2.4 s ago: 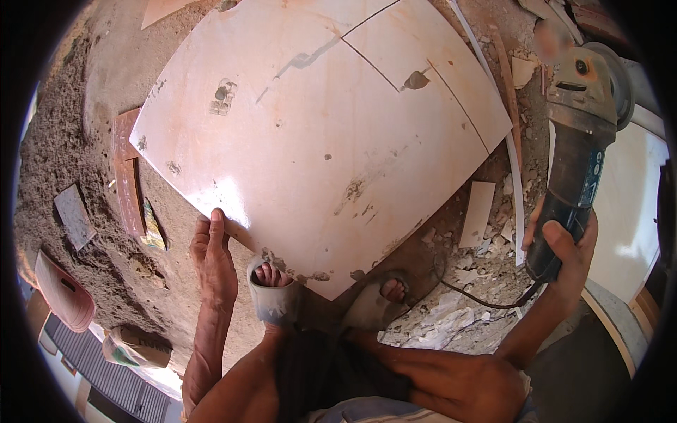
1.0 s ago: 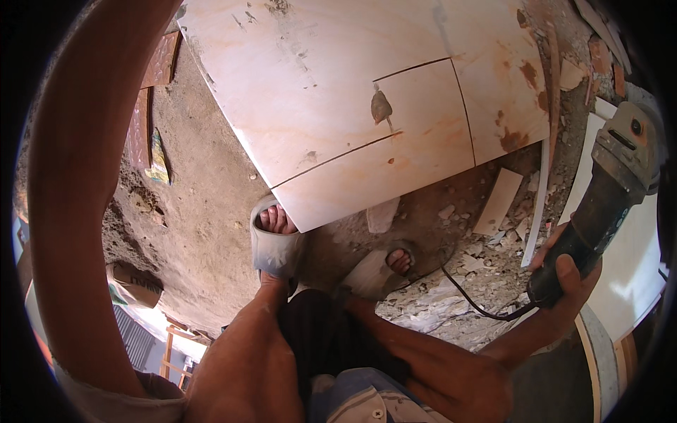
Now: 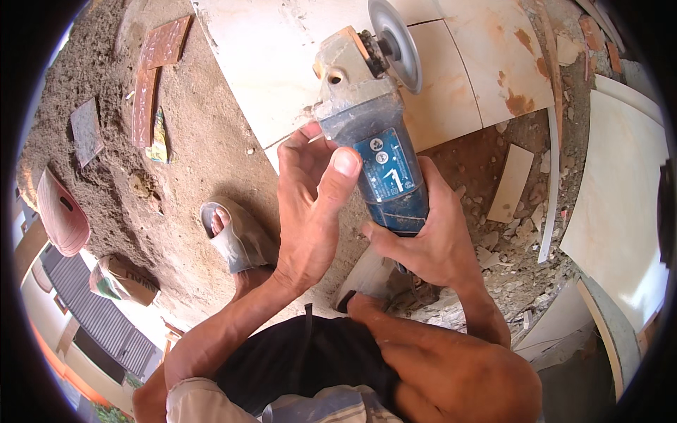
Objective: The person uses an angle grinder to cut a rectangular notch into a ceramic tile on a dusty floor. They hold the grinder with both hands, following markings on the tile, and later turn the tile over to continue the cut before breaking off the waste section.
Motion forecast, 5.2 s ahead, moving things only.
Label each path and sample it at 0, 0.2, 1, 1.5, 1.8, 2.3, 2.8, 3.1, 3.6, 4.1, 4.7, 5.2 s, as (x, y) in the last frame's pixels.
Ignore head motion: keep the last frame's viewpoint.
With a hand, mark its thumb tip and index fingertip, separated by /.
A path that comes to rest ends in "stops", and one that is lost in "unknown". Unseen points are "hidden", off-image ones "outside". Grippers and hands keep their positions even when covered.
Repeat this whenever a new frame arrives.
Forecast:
blue angle grinder: (370, 132) (380, 128) (374, 129) (334, 126) (360, 129) (369, 125) (368, 126) (370, 127) (372, 130) (377, 133) (383, 143) (382, 149)
left hand: (354, 149)/(321, 130) (391, 157)/(337, 133) (386, 151)/(335, 125) (281, 149)/(298, 141) (349, 144)/(326, 125) (374, 131)/(348, 121) (370, 130)/(349, 125) (370, 129)/(352, 128) (370, 130)/(353, 127) (372, 135)/(355, 129) (388, 154)/(357, 134) (386, 160)/(356, 140)
right hand: (369, 226)/(392, 172) (377, 219)/(398, 167) (370, 216)/(393, 163) (358, 234)/(386, 164) (366, 229)/(391, 170) (366, 220)/(391, 166) (365, 219)/(390, 166) (366, 217)/(390, 164) (366, 220)/(391, 166) (368, 224)/(390, 170) (372, 228)/(398, 184) (373, 233)/(401, 191)

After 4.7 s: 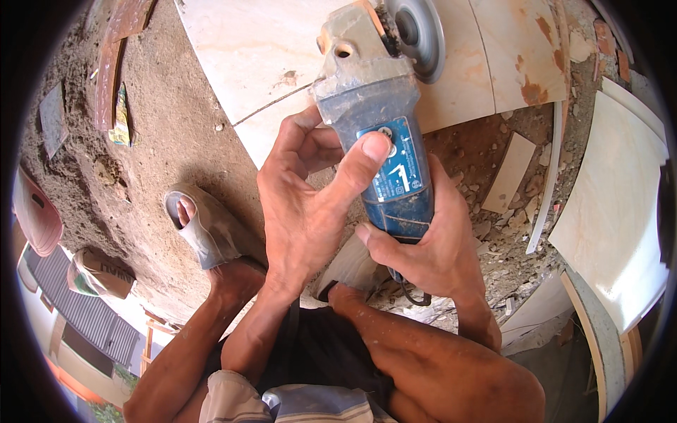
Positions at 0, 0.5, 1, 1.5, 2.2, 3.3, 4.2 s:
blue angle grinder: (379, 122) (376, 129) (383, 143) (386, 139) (384, 130) (382, 120) (382, 124)
left hand: (390, 139)/(344, 110) (386, 146)/(343, 117) (392, 158)/(351, 127) (391, 160)/(353, 126) (386, 147)/(347, 114) (383, 133)/(346, 107) (384, 137)/(342, 106)
right hand: (363, 227)/(392, 171) (364, 233)/(395, 180) (368, 238)/(397, 177) (369, 237)/(398, 177) (364, 227)/(395, 171) (360, 221)/(391, 156) (361, 224)/(389, 157)

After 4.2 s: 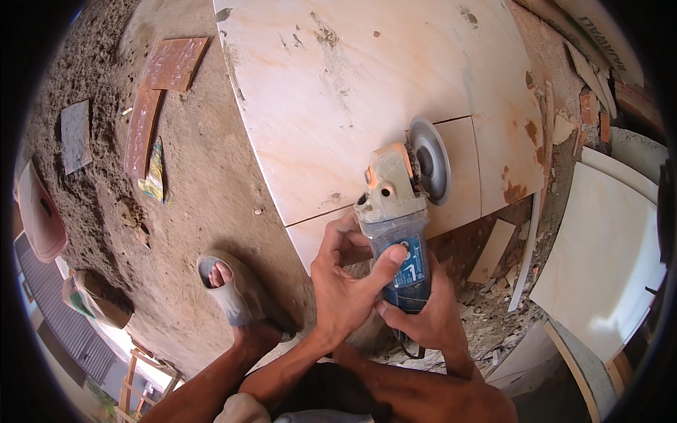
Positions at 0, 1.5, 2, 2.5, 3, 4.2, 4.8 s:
left hand: (401, 249)/(369, 217) (401, 260)/(372, 235) (404, 254)/(374, 232) (404, 251)/(375, 231) (404, 249)/(374, 228) stops
right hand: (379, 304)/(399, 255) (382, 313)/(401, 271) (381, 313)/(402, 275) (381, 313)/(402, 271) stops

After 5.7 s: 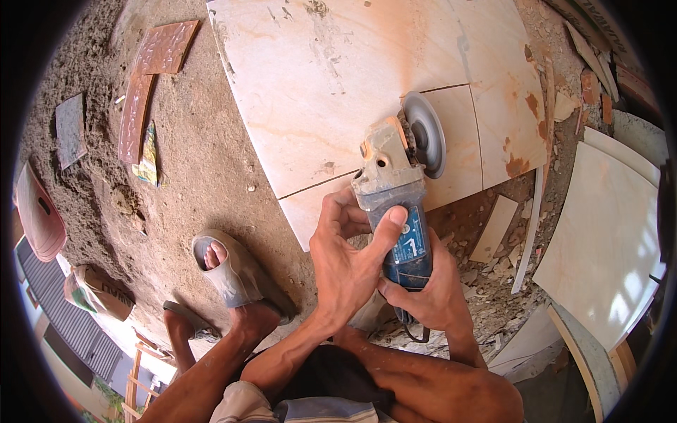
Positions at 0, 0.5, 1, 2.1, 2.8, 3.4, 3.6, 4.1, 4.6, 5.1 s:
blue angle grinder: (396, 207) (395, 206) (394, 205) (393, 202) (392, 202) (391, 200) (391, 207) (493, 226) (570, 264) (544, 277)
left hand: (400, 211)/(370, 195) (400, 210)/(369, 194) (398, 209)/(368, 196) (398, 206)/(369, 194) (398, 205)/(370, 198) (393, 205)/(364, 195) (396, 213)/(367, 201) (298, 37)/(281, 47) outside (236, 113)/(267, 71)
right hand: (379, 282)/(400, 241) (379, 282)/(400, 241) (381, 281)/(401, 241) (381, 280)/(401, 239) (382, 281)/(400, 235) (382, 280)/(400, 233) (382, 288)/(402, 241) (449, 306)/(472, 255) (531, 306)/(547, 274) (516, 302)/(525, 286)

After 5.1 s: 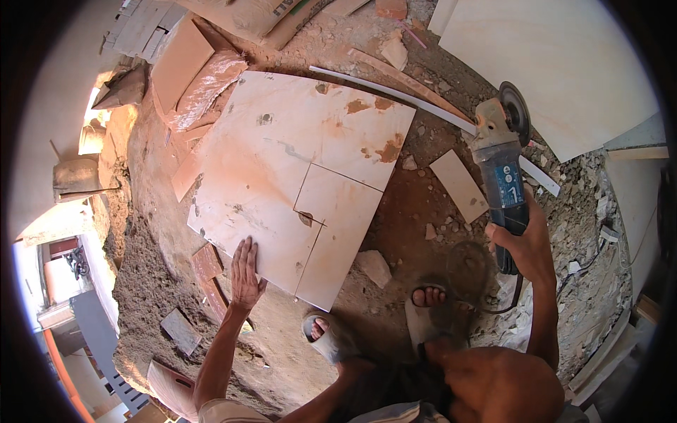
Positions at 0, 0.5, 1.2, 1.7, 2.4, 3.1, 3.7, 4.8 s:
blue angle grinder: (501, 174) (507, 166) (562, 166) (581, 170) (607, 151) hidden hidden (606, 172)
large cream ceramic tile with cuts and brown back: (296, 174) (299, 179) (298, 200) (281, 222) (281, 287) (276, 174) (138, 94) (196, 179)
left hand: (261, 269)/(253, 244) (264, 257)/(264, 238) (274, 289)/(278, 259) (228, 302)/(240, 266) (220, 367)/(224, 338) (172, 273)/(141, 243) unknown
right hand: (490, 225)/(499, 200) (491, 223)/(499, 191) (541, 226)/(549, 188) (560, 230)/(567, 192) (582, 221)/(591, 173) (654, 273)/(657, 229) (656, 262)/(653, 213) (576, 272)/(586, 202)

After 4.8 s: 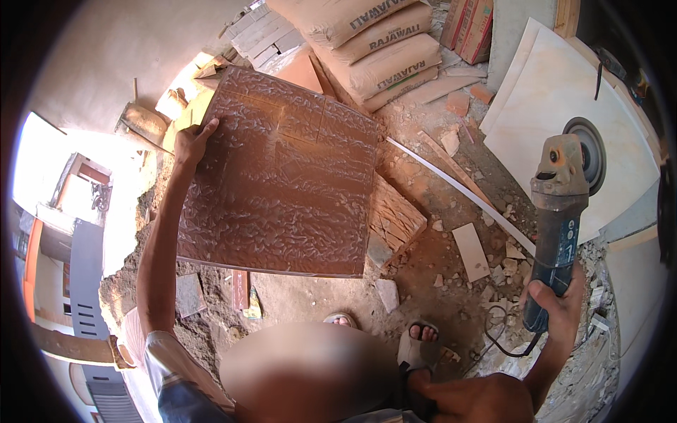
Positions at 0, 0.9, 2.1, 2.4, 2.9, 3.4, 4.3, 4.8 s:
blue angle grinder: (559, 220) (356, 212) (319, 211) stops
large cream ceramic tile with cuts and brown back: (280, 178) (323, 248) (334, 249) stops
left hand: (218, 121)/(207, 134) (268, 264)/(277, 274) (270, 257)/(281, 267) stops
right hand: (533, 284)/(547, 246) (356, 261)/(367, 238) (323, 240)/(334, 228) stops

